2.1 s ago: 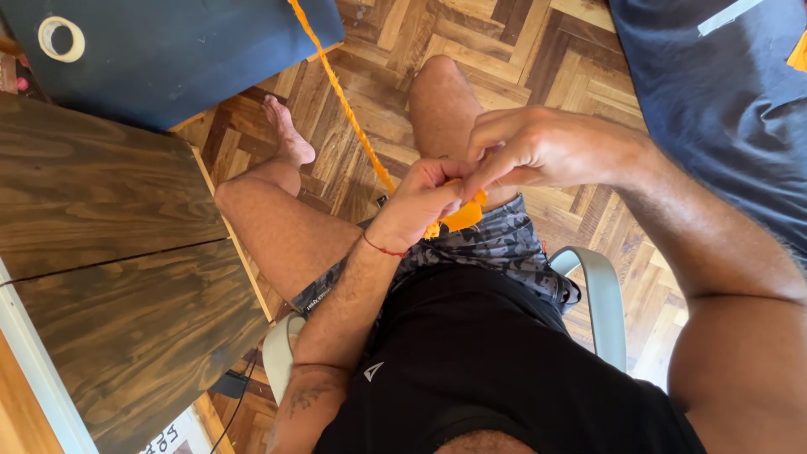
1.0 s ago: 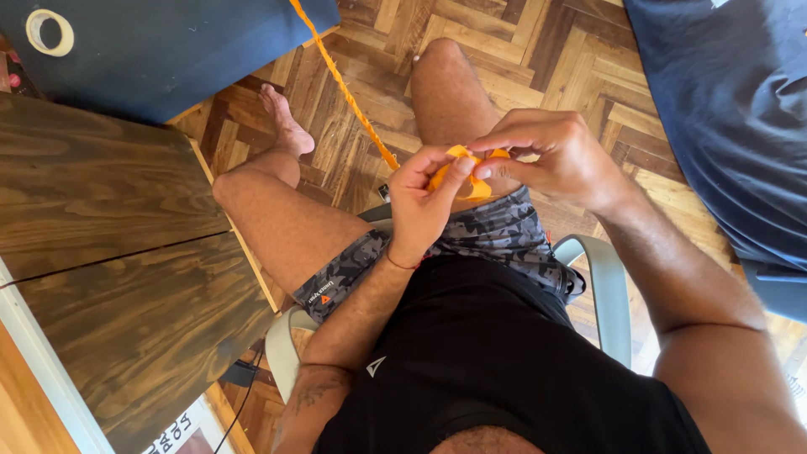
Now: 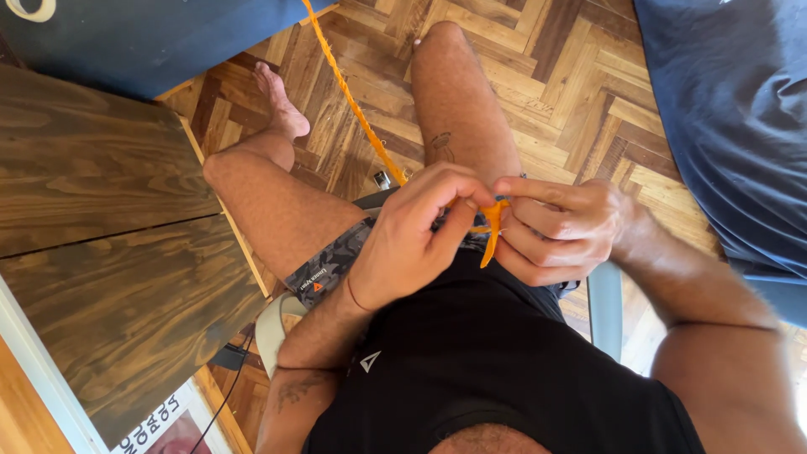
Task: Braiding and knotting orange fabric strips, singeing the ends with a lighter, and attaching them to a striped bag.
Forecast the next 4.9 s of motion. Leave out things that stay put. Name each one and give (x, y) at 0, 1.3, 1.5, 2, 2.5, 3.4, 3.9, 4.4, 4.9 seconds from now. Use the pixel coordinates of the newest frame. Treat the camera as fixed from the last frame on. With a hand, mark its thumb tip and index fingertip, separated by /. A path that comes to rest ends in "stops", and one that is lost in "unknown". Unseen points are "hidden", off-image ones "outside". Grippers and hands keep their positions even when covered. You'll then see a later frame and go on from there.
braided orange fabric cord: (383, 154) (386, 138) (395, 132) (379, 86) (372, 120) (363, 109) (372, 99) (365, 93) (356, 117)
left hand: (477, 195)/(490, 198) (495, 209)/(496, 202) (495, 200)/(496, 187) (473, 152)/(471, 143) (499, 192)/(451, 141) (476, 153)/(454, 159) (463, 132)/(445, 152) (451, 120)/(445, 125) (455, 129)/(451, 129)
right hand: (499, 222)/(497, 243) (509, 206)/(501, 202) (511, 191)/(499, 205) (474, 169)/(474, 150) (481, 153)/(474, 144) (484, 143)/(478, 142) (477, 127)/(469, 124) (480, 125)/(470, 120) (469, 133)/(472, 120)

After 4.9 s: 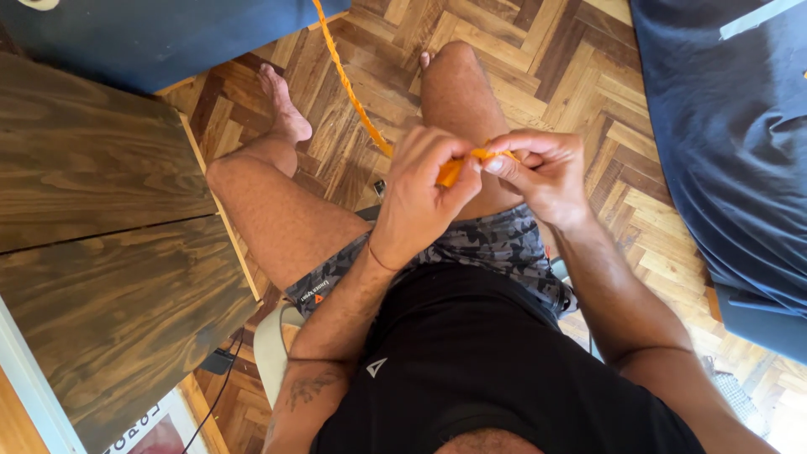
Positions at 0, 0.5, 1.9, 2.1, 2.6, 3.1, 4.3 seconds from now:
braided orange fabric cord: (376, 134) (397, 110) (399, 142) (389, 161) (399, 138) (422, 124) (411, 104)
left hand: (477, 154)/(473, 153) (495, 170)/(487, 166) (471, 210)/(485, 216) (464, 225)/(489, 227) (511, 190)/(520, 187) (490, 172)/(512, 172) (493, 151)/(508, 131)
right hand: (486, 156)/(491, 143) (496, 162)/(501, 151) (525, 146)/(521, 138) (528, 137)/(526, 133) (531, 150)/(484, 137) (543, 137)/(537, 127) (524, 140)/(516, 141)

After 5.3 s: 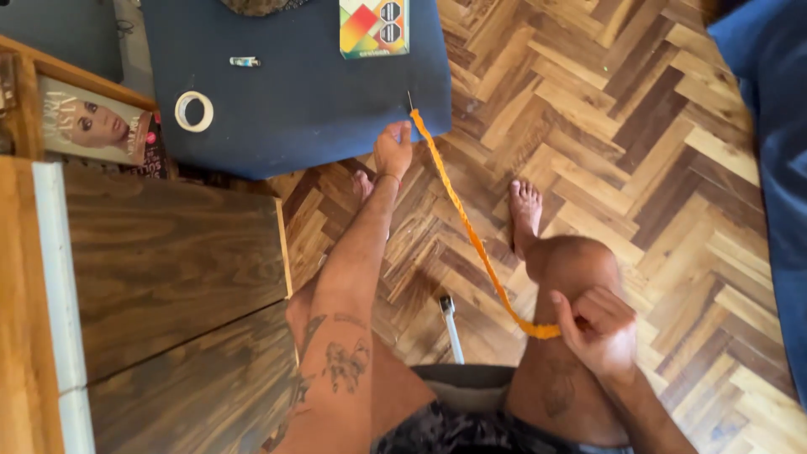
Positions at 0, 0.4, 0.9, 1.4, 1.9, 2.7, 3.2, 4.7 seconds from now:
braided orange fabric cord: (477, 242) (465, 215) (451, 182) (440, 175) (434, 165) (441, 166) (443, 166) (487, 196)
left hand: (411, 123)/(406, 124) (418, 113)/(413, 110) (419, 102)/(407, 99) (404, 87)/(402, 85) (390, 91)/(390, 88) (391, 93)/(392, 88) (411, 97)/(409, 96) (407, 166)/(402, 195)
right hand: (552, 298)/(569, 324) (448, 118)/(449, 116) (423, 124)/(424, 123) (407, 106)/(412, 115) (406, 101)/(410, 88) (402, 100)/(409, 92) (418, 114)/(422, 95) (472, 129)/(468, 142)

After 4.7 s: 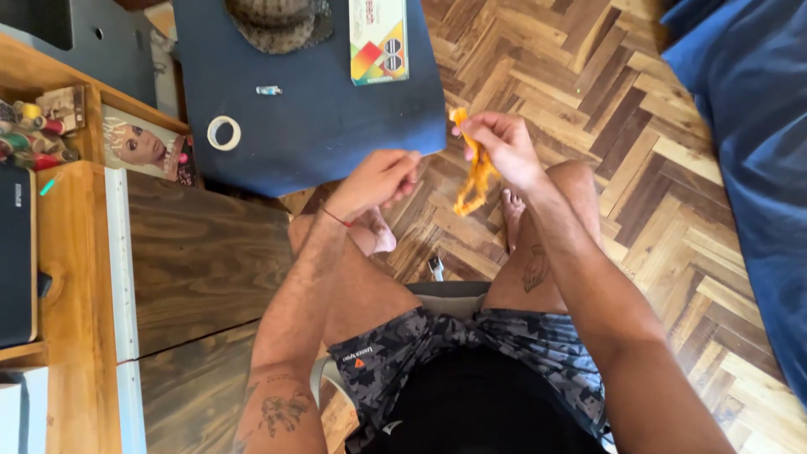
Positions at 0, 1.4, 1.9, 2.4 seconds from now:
braided orange fabric cord: (475, 177) (482, 238) (477, 265) (489, 268)
left hand: (412, 158)/(409, 181) (119, 174)/(157, 181) (281, 224)/(238, 208) (490, 277)/(487, 270)

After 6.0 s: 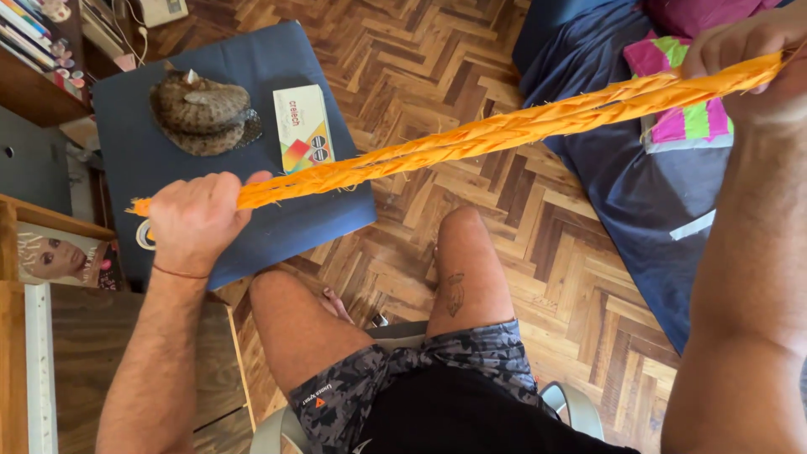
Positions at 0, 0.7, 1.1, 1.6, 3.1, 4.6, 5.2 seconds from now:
braided orange fabric cord: (467, 139) (429, 166) (418, 185) (511, 177) outside outside outside
left hand: (268, 176)/(220, 207) (241, 170)/(213, 184) (244, 172)/(211, 211) (352, 248)/(342, 243) (745, 316)/(747, 308) outside outside

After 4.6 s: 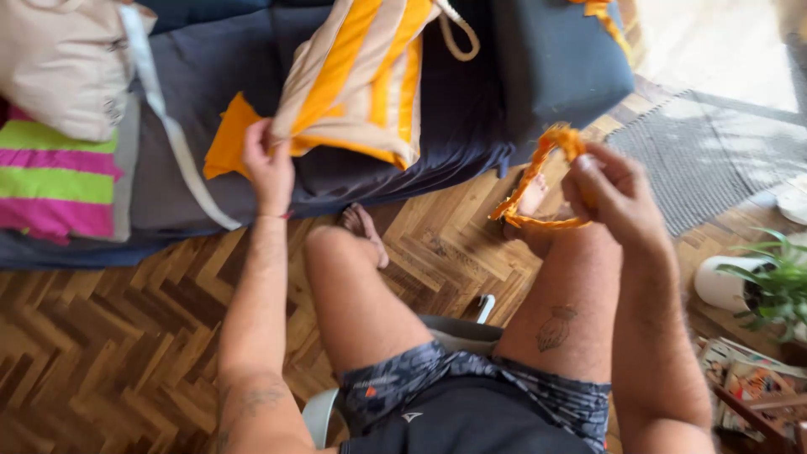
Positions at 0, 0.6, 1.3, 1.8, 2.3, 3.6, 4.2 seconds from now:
braided orange fabric cord: (530, 177) (416, 100) (303, 67) (291, 65) (242, 25) (342, 57) (314, 52)
orange and beige striped bag: (359, 82) (310, 115) (291, 125) (267, 122) (267, 122) (281, 124) (262, 110)
left hand: (290, 135)/(277, 121) (279, 95)/(260, 78) (206, 107)/(191, 111) (137, 11)/(156, 37) (127, 91)/(116, 92) (209, 100)/(205, 91) (205, 98)/(195, 117)
right hand: (578, 161)/(563, 153) (463, 92)/(455, 99) (334, 26)/(353, 47) unknown

